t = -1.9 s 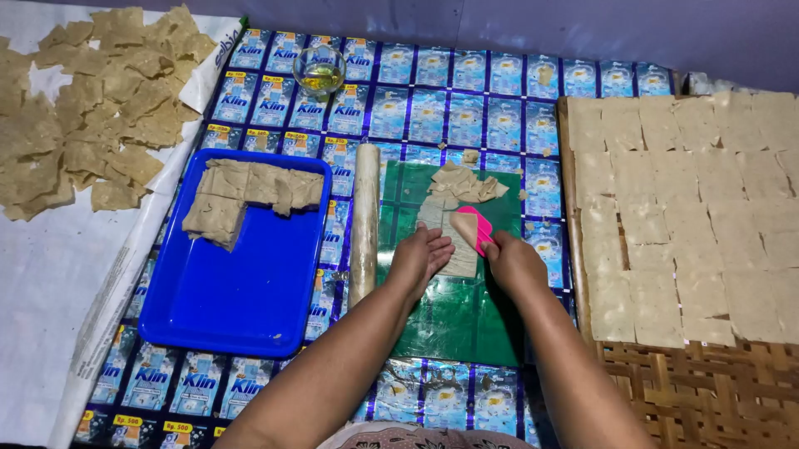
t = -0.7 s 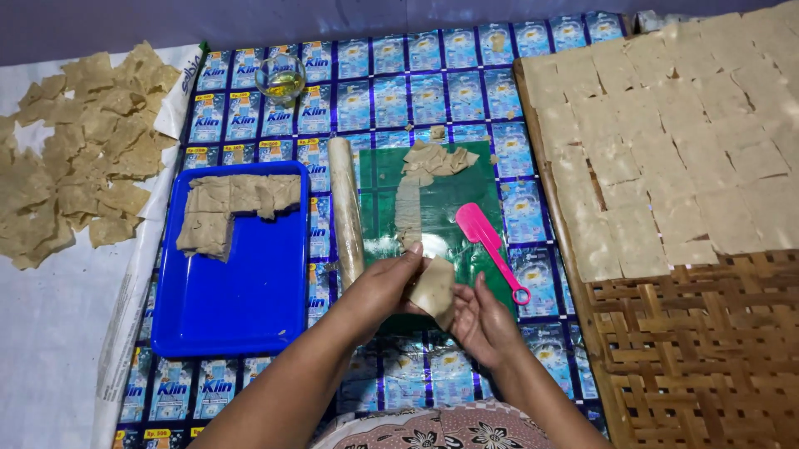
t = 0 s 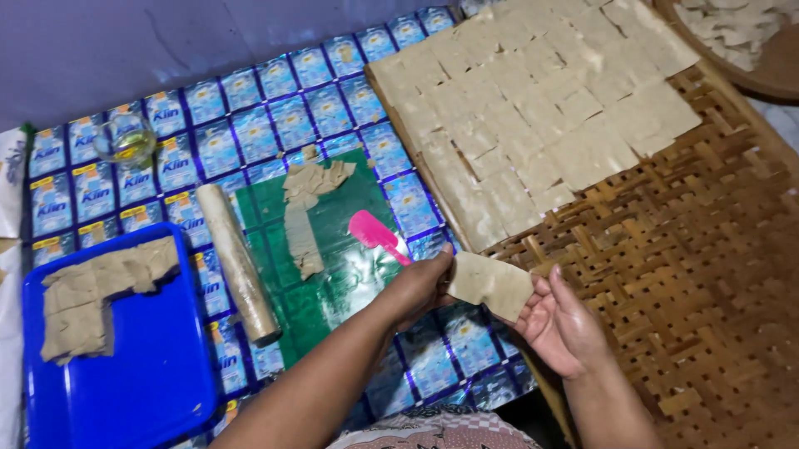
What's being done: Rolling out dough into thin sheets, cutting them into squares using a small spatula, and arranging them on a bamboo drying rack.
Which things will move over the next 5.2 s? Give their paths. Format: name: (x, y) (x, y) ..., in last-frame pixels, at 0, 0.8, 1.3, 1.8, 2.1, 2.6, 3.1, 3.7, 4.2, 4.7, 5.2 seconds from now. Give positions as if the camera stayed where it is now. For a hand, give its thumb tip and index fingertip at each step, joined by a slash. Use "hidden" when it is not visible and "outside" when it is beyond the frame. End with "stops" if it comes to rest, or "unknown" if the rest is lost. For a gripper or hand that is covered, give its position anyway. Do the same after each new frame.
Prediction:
pink plastic spatula: (385, 241) (385, 241) (385, 241) (385, 241) (385, 241) (385, 241) (391, 254) (375, 266) (323, 255) (356, 216) (341, 209)
thin cut dough square: (489, 284) (723, 46) (737, 85) (729, 88) (730, 91) (739, 93) (683, 113) hidden hidden hidden hidden
soft beige dough piece: (312, 185) (312, 185) (312, 185) (312, 185) (312, 185) (312, 185) (312, 185) (312, 185) (325, 200) (319, 200) (312, 212)
left hand: (446, 247)/(451, 281) (507, 291)/(497, 260) (511, 288)/(500, 262) (506, 290)/(496, 263) (507, 288)/(498, 261) (510, 289)/(503, 259) (428, 286)/(433, 276) (323, 334)/(293, 309) (321, 332)/(282, 308) (311, 333)/(277, 305) (290, 275)/(272, 249)
right hand: (559, 269)/(536, 284) (782, 44)/(742, 47) (787, 87)/(752, 92) (776, 75)/(742, 95) (772, 81)/(748, 99) (771, 100)/(755, 120) (442, 279)/(436, 270) (407, 288)/(383, 271) (352, 271)/(324, 257) (373, 232)/(378, 240) (358, 237)/(345, 218)

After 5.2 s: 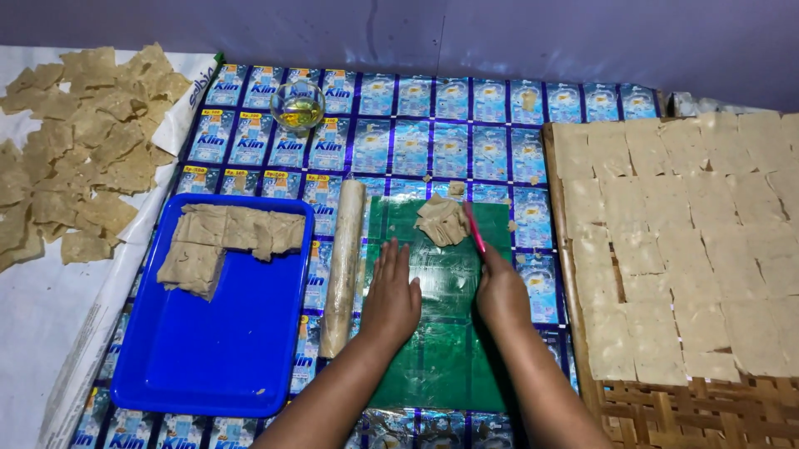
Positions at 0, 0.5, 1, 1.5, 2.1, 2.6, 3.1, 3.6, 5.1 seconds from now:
pink plastic spatula: (477, 233) (494, 218) (473, 231) (451, 236) (437, 316) stops
plastic-wrapped rolling pin: (342, 268) (342, 268) (342, 268) (342, 268) (360, 242) (396, 241) (436, 227) (440, 234) (440, 243)
soft beige dough piece: (443, 221) (445, 221) (443, 238) (437, 245) (446, 236) (448, 237) (448, 252) stops
left hand: (413, 279)/(405, 247) (427, 209)/(426, 198) (434, 233)/(434, 230) (422, 251)/(429, 246) (363, 281)/(338, 242) (383, 272)/(380, 228) (445, 218)/(447, 198) (422, 204)/(422, 177) (421, 226)/(417, 200)
right hand: (488, 271)/(479, 246) (516, 235)/(509, 230) (508, 250)/(491, 239) (486, 276)/(464, 255) (454, 288)/(455, 274) (445, 254)/(448, 221) (470, 208)/(483, 218) (469, 215)/(478, 189) (463, 228)/(481, 196)

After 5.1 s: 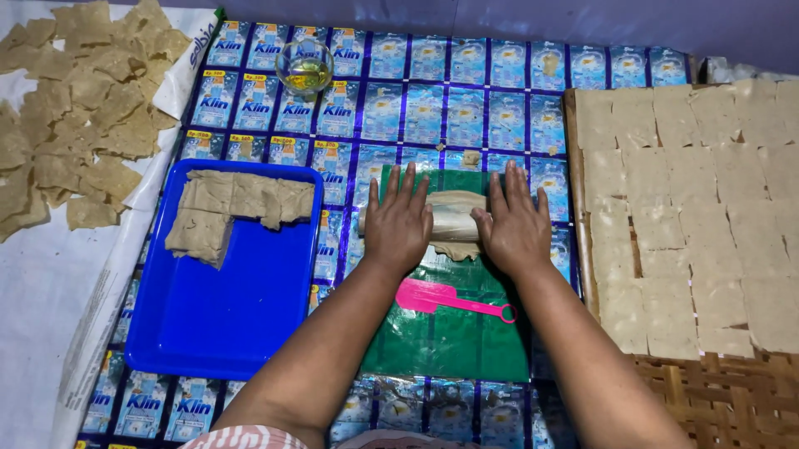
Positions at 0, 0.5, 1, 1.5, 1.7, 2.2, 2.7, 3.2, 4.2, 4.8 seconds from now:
pink plastic spatula: (451, 301) (448, 300) (420, 352) stops
plastic-wrapped rolling pin: (449, 223) (451, 234) (463, 247) (444, 284) (444, 271) (454, 233) (449, 260) (439, 289) (444, 270) (439, 292)
left hand: (430, 206)/(426, 179) (433, 232)/(431, 206) (436, 225)/(431, 196) (425, 304)/(427, 267) (429, 273)/(426, 239) (421, 187)/(414, 148) (425, 250)/(421, 219) (414, 318)/(418, 281) (417, 266)/(418, 234) (407, 326)/(407, 287)
right hand: (474, 209)/(494, 175) (478, 282)/(494, 266) (511, 220)/(529, 192) (486, 302)/(511, 260) (485, 267)/(511, 232) (494, 175)/(516, 150) (482, 243)/(496, 208) (478, 314)/(501, 273) (479, 259)/(498, 222) (473, 336)/(491, 297)

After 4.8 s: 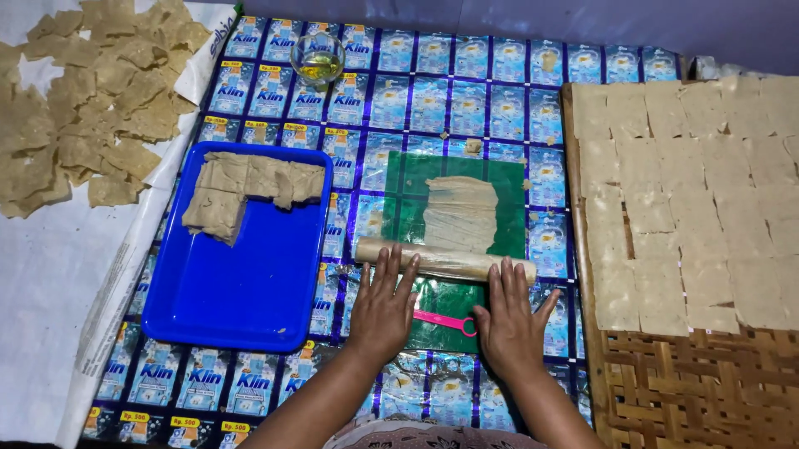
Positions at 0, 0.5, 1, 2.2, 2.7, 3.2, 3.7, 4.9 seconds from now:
pink plastic spatula: (431, 318) (431, 318) (431, 318) (431, 318) (431, 318) (431, 318) (431, 318) (537, 215)
plastic-wrapped rolling pin: (444, 262) (453, 207) (453, 202) (447, 270) (445, 276) (452, 210) (451, 207) (363, 200)
left hand: (414, 294)/(415, 256) (434, 171)/(427, 144) (428, 172)/(425, 145) (417, 273)/(419, 241) (423, 295)/(416, 254) (440, 141)/(424, 108) (444, 140)/(423, 109) (364, 246)/(371, 234)
right hand: (476, 306)/(494, 268) (483, 178)/(496, 154) (477, 174)/(493, 145) (480, 282)/(501, 244) (476, 305)/(499, 264) (490, 149)/(511, 122) (482, 153)/(494, 125) (547, 222)/(547, 220)

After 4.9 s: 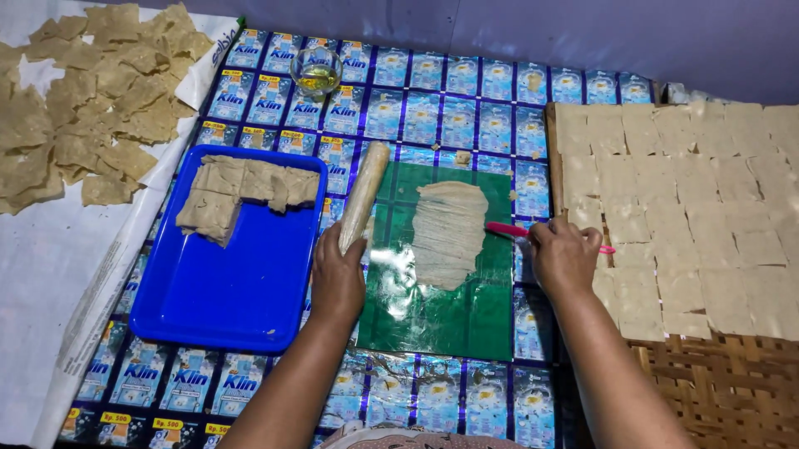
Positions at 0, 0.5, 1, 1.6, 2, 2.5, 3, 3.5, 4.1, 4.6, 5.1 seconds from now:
pink plastic spatula: (524, 233) (518, 214) (488, 208) (492, 231) (516, 284) (502, 282) (453, 278) (488, 308) (473, 299) (475, 268) (476, 233)
left hand: (357, 259)/(364, 247) (385, 279)/(392, 259) (384, 276)/(388, 252) stops
right hand: (534, 240)/(534, 238) (527, 217)/(525, 220) (496, 213)/(497, 214) (494, 243)/(502, 244) (530, 300)/(524, 288) (512, 285)/(507, 287) (458, 279)/(457, 282) (485, 323)/(494, 328) (469, 314)/(478, 317) (473, 282)/(481, 285) (473, 246)/(481, 248)

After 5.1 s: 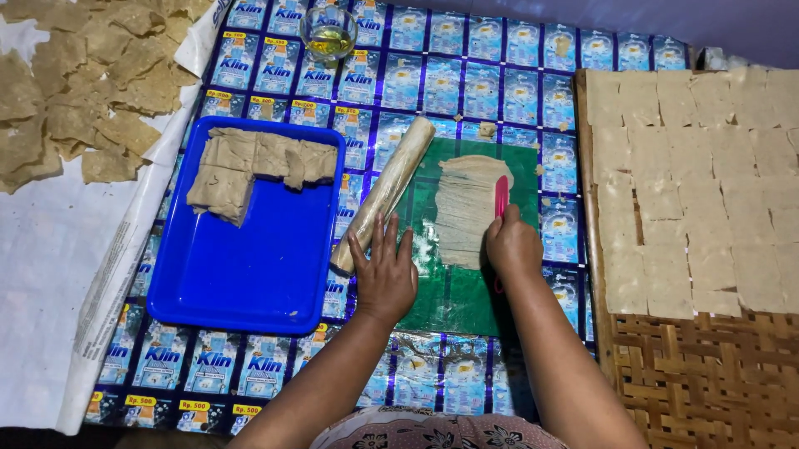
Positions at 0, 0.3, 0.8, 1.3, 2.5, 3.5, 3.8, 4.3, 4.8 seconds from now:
pink plastic spatula: (502, 207) (493, 237) (460, 283) (459, 269) (469, 203) (520, 208) (514, 175) (512, 283) (455, 289)
right hand: (498, 221)/(505, 223) (490, 252)/(500, 254) (454, 302)/(465, 298) (453, 288)/(465, 282) (468, 216)/(476, 218) (533, 228)/(513, 205) (529, 188)/(519, 181) (508, 295)/(508, 311) (463, 305)/(465, 309)

